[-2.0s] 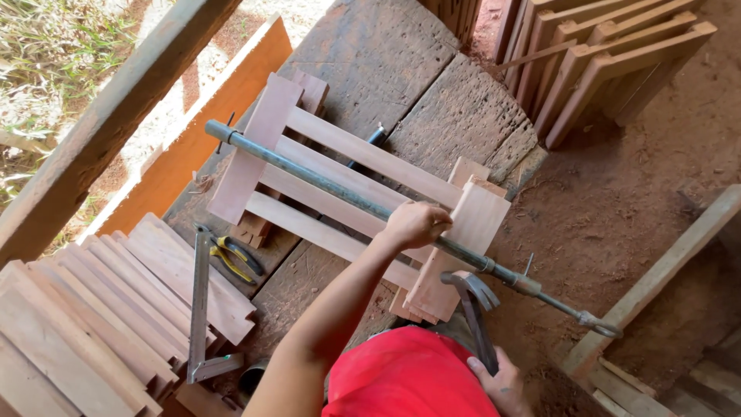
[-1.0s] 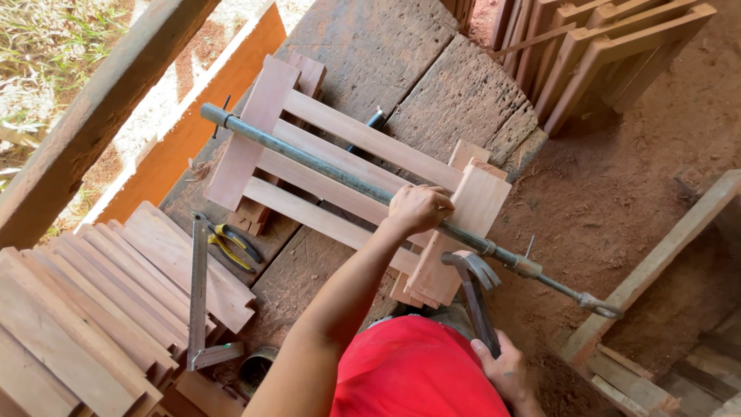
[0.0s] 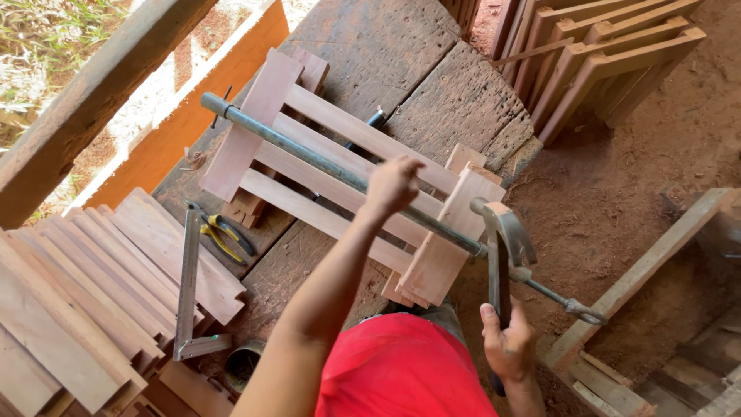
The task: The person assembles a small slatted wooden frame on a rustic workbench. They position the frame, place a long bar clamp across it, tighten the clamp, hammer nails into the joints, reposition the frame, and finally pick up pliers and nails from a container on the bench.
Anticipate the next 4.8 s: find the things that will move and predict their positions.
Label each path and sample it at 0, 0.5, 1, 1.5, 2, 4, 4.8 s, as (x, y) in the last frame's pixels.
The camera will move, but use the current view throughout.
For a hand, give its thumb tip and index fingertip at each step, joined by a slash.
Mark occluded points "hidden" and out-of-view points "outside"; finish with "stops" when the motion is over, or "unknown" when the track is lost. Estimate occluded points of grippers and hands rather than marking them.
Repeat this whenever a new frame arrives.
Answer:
claw hammer with dark handle: (499, 280) (488, 277) (502, 275) (493, 276) (479, 271) (493, 250) (487, 257)
left hand: (411, 166)/(422, 167) (389, 164)/(386, 158) (387, 163)/(386, 156) (386, 160)/(384, 155) (384, 160)/(383, 157) (264, 368)/(260, 363) (263, 373)/(259, 365)
right hand: (488, 309)/(494, 297) (479, 302)/(485, 295) (484, 304)/(489, 302) (475, 301)/(485, 301) (471, 291)/(482, 296) (486, 277)/(490, 281) (476, 285)/(484, 296)

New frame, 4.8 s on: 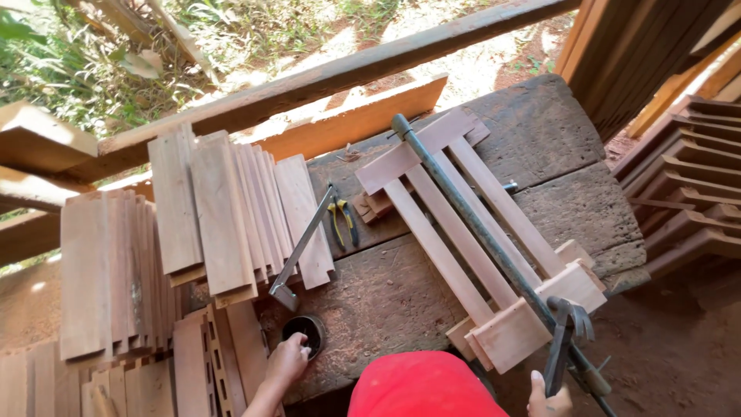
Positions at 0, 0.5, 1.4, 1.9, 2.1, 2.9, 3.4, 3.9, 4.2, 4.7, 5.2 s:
claw hammer with dark handle: (558, 353) (547, 359) (557, 370) (559, 368) (559, 367) (589, 340) (641, 340) (641, 343) (590, 327) (614, 340) (594, 336)
left hand: (306, 350)/(304, 342) (334, 331)/(334, 325) (568, 268)/(567, 272) (569, 270)/(568, 272) (565, 270)/(568, 273) (565, 274)/(570, 278) (526, 229)/(520, 211) (518, 234)/(519, 211) (516, 235)/(518, 211) stops
right hand: (537, 375)/(539, 391) (528, 374)/(534, 385) (540, 381)/(534, 387) (540, 379)/(534, 385) (543, 380)/(538, 384) (577, 358)/(578, 364) (618, 363)/(628, 355) (614, 358)/(611, 360) (576, 345)/(579, 351) (593, 358)/(601, 361) (571, 351)/(582, 359)

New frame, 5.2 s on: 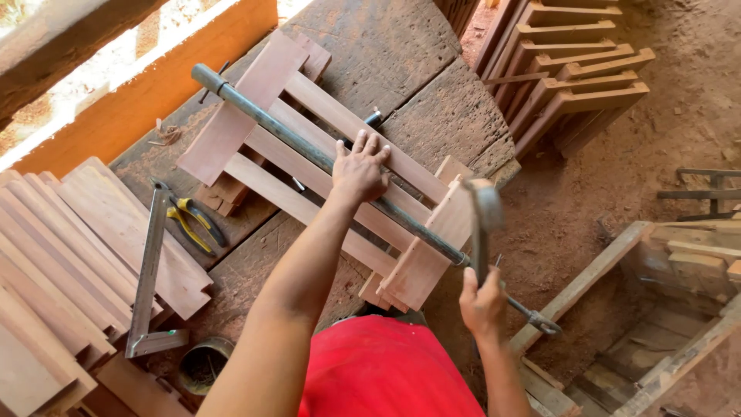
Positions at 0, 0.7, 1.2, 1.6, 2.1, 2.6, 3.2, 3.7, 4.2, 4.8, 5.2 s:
claw hammer with dark handle: (480, 250) (482, 247) (469, 249) (469, 300) (350, 300) (326, 285) (331, 281) (331, 272) (331, 274) (316, 295) (298, 279)
left hand: (386, 177)/(386, 149) (384, 176)/(387, 150) (384, 177)/(387, 152) (378, 186)/(380, 187) (275, 330)/(276, 323) (202, 394)/(193, 389) (222, 363)/(222, 359) (250, 346)/(249, 338) (234, 333)/(233, 326) (249, 307)/(248, 307) (253, 308)/(257, 305)
right hand: (464, 273)/(475, 273) (471, 272)/(484, 275) (465, 267)/(474, 275) (457, 327)/(468, 325) (376, 324)/(368, 299) (372, 299)/(359, 276) (379, 300)/(375, 289) (388, 281)/(374, 266) (383, 284)/(376, 265) (324, 364)/(318, 353) (273, 288)/(265, 274)

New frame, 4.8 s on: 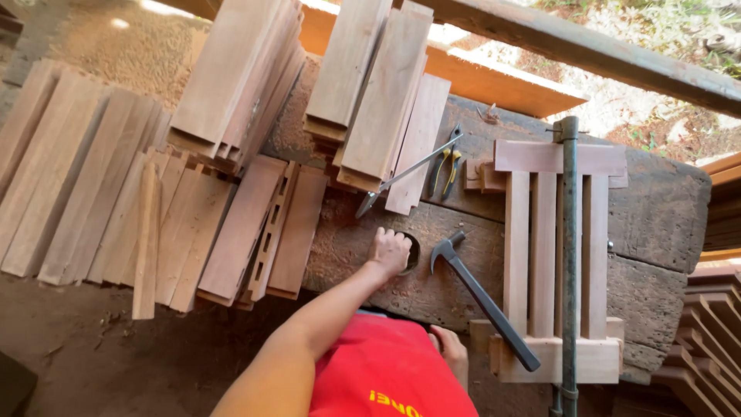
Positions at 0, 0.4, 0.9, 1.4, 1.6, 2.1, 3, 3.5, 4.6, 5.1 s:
claw hammer with dark handle: (480, 297) (464, 272) (480, 295) stops
yellow and black pliers: (448, 163) (448, 163) (448, 165) (486, 230) (554, 269) (596, 333) (500, 309) (503, 313) (497, 307) (464, 296)
small metal nail: hidden hidden hidden hidden hidden hidden hidden hidden (416, 263) (456, 263)
left hand: (406, 247)/(403, 246) (406, 251)/(407, 252) (399, 251)/(399, 249) (399, 246)/(402, 242) (413, 249)/(414, 235) (430, 254)/(435, 248) (409, 258)/(405, 255) (408, 258)/(408, 256) (413, 258)/(415, 255) (447, 266)/(454, 256)
right hand: (430, 338)/(434, 328) (460, 260)/(464, 247) (444, 192)/(460, 170) (488, 275)/(486, 262) (551, 303)/(551, 307) (659, 393)/(588, 297) (485, 320)/(480, 288) (487, 322)/(481, 291) (477, 312)/(475, 286) (447, 313)/(444, 302)

